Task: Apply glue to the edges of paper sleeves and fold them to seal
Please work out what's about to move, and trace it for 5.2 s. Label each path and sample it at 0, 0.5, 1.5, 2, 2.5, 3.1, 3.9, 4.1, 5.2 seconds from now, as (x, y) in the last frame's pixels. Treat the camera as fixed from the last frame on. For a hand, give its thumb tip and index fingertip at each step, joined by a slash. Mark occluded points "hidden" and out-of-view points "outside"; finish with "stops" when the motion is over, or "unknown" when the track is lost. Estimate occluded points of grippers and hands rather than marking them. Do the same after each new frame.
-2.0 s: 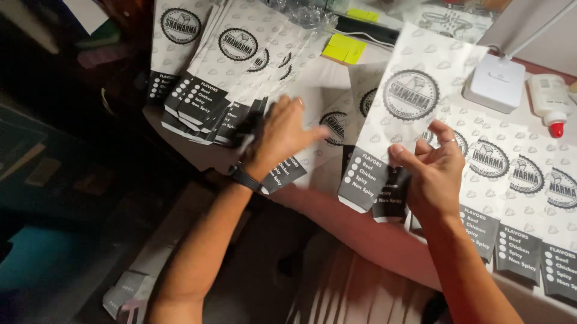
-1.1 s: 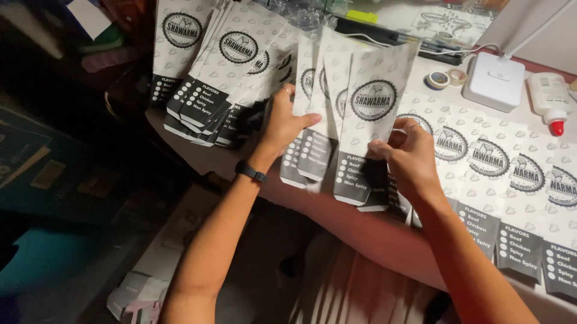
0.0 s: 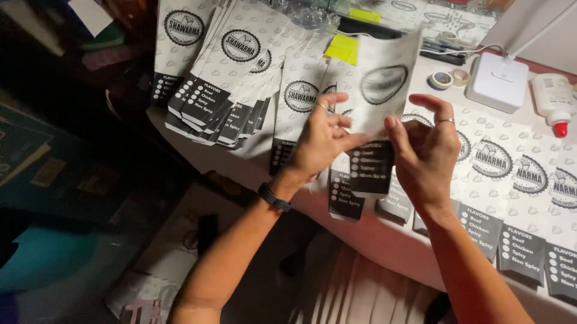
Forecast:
shawarma paper sleeve: (380, 108) (236, 42) stops
shawarma paper sleeve: (344, 144) (362, 141) (375, 136) stops
shawarma paper sleeve: (337, 90) (337, 90) (337, 90) (337, 90) (352, 114) (345, 118) (341, 124) (340, 124) (348, 121)
shawarma paper sleeve: (297, 112) (297, 112) (297, 112) (297, 112) (297, 112) (302, 113) (305, 117) (305, 117) (316, 112)
left hand: (365, 135)/(343, 97) (224, 63)/(226, 50) (346, 201)/(353, 199) (348, 194)/(354, 193) (345, 181)/(338, 167) (316, 186)/(317, 174) (317, 173)/(311, 173) (318, 177)/(311, 171) (284, 176)/(288, 159)
right hand: (392, 120)/(412, 98) (344, 212)/(350, 187) (367, 213)/(366, 210) (371, 206)/(370, 205) (371, 205)/(360, 195) (323, 188)/(322, 181) (329, 182)/(331, 188) (326, 186)/(328, 182) (308, 179)/(299, 170)

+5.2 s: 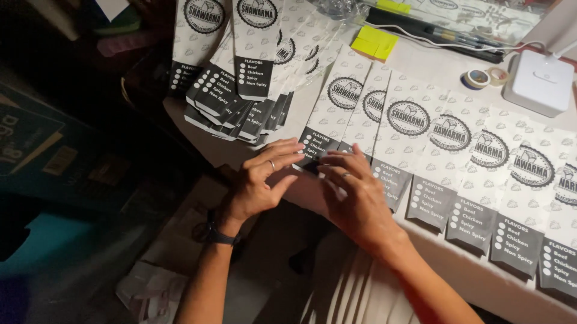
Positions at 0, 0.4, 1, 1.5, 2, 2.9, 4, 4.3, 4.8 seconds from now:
left hand: (301, 177)/(307, 159) (300, 168)/(301, 163) (298, 156)/(305, 153) (298, 154)/(308, 142) (304, 157)/(307, 144) outside outside outside outside
right hand: (327, 181)/(318, 171) (305, 173)/(309, 170) (319, 171)/(318, 169) (352, 174)/(354, 164) outside outside outside outside outside

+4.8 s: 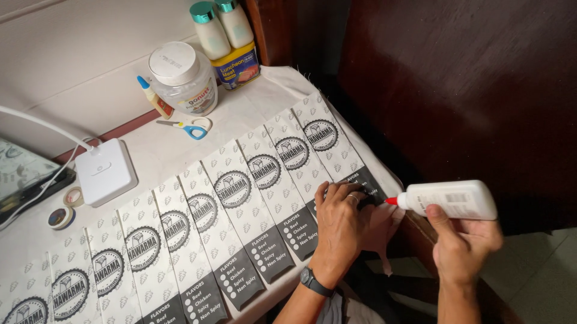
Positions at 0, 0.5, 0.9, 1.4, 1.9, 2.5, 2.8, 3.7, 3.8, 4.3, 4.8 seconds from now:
white glue bottle with red tip: (445, 200) (436, 196) (435, 197) (416, 211) (384, 224) (414, 214) (386, 220) (376, 225) (364, 231) (368, 231) (343, 244)
left hand: (371, 207)/(367, 198) (364, 211)/(365, 196) (381, 210)/(363, 195) (335, 225)/(333, 216) (337, 236)/(334, 216) (346, 228)/(334, 217) (338, 224)/(336, 216) (310, 250)/(302, 241) (322, 253)/(300, 250) (319, 253)/(301, 241) (292, 243)/(299, 236)
right hand: (430, 206)/(452, 195) (421, 203)/(440, 193) (422, 202)/(445, 192) (408, 220)/(419, 208) (375, 232)/(385, 219) (402, 221)/(418, 207) (377, 229)/(387, 217) (374, 232)/(381, 220) (359, 238)/(366, 228) (363, 237)/(373, 225) (343, 249)/(351, 240)

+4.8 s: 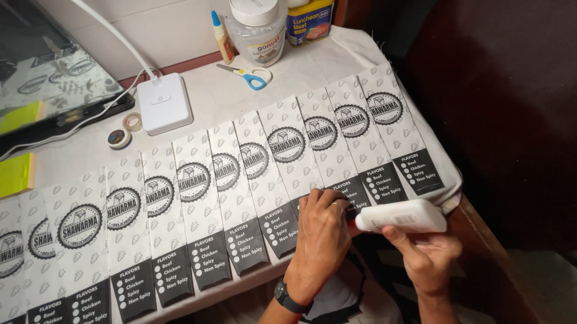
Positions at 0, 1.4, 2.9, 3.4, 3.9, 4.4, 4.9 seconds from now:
white glue bottle with red tip: (400, 218) (396, 219) (356, 223) (359, 226) (332, 234) (360, 227) (299, 241)
left hand: (340, 208)/(347, 204) (317, 230)/(316, 224) (288, 250)/(280, 234) (289, 246)/(281, 233) (269, 243)/(278, 232) (251, 246)/(248, 241) (246, 277)/(244, 254)
right hand: (389, 226)/(397, 220) (380, 228)/(391, 218) (343, 235)/(356, 223) (348, 236)/(363, 214) (323, 246)/(336, 233) (350, 235)/(366, 213) (291, 258)/(311, 234)

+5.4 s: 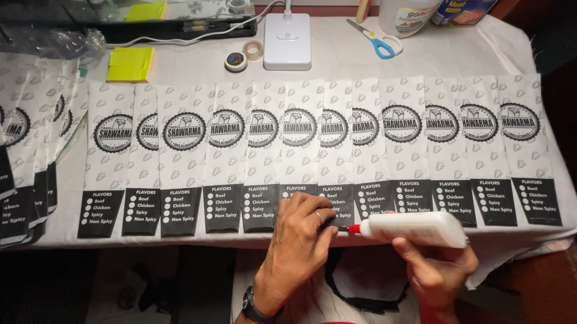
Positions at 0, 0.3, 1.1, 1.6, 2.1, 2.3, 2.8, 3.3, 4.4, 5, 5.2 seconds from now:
white glue bottle with red tip: (411, 229) (379, 226) (359, 220) (366, 218) (333, 222) (367, 223) (328, 215) (323, 215) (325, 213) (261, 207) (294, 205)
left hand: (334, 225)/(335, 216) (316, 224)/(334, 214) (293, 236)/(293, 220) (295, 231)/(292, 219) (272, 228)/(292, 219) (268, 228)/(288, 218) (255, 235)/(254, 219) (255, 238)/(253, 220) (214, 217)/(216, 212) (208, 239)/(212, 218) (217, 232)/(216, 216)
right hand: (397, 238)/(420, 227) (369, 236)/(388, 231) (349, 234)/(375, 215) (354, 230)/(371, 216) (319, 239)/(345, 217) (352, 234)/(362, 229) (315, 231)/(330, 216) (309, 229)/(328, 208) (311, 227)/(322, 211) (252, 226)/(271, 208) (283, 220)/(298, 209)

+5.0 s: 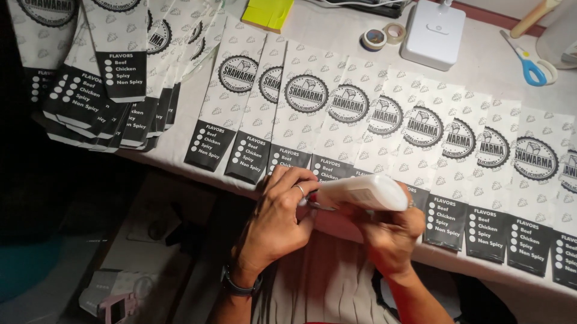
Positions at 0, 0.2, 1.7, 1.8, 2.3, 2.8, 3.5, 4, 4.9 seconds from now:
white glue bottle with red tip: (361, 193) (396, 203) (334, 182) (322, 177) (360, 185) (327, 181) (302, 167) (296, 165) (284, 163)
left hand: (308, 207)/(319, 188) (316, 203)/(321, 187) (266, 198)/(277, 175) (259, 200)/(275, 178) (276, 186)/(278, 178) (256, 193)/(280, 179) (228, 174)/(236, 169) (230, 189)/(238, 168) (224, 178)/(237, 170)
right hand: (346, 209)/(370, 197) (379, 214)/(397, 208) (319, 196)/(339, 189) (309, 191)/(330, 189) (341, 198)/(356, 199) (316, 194)/(336, 194) (290, 183)/(312, 166) (285, 183)/(304, 169) (271, 179)/(292, 175)

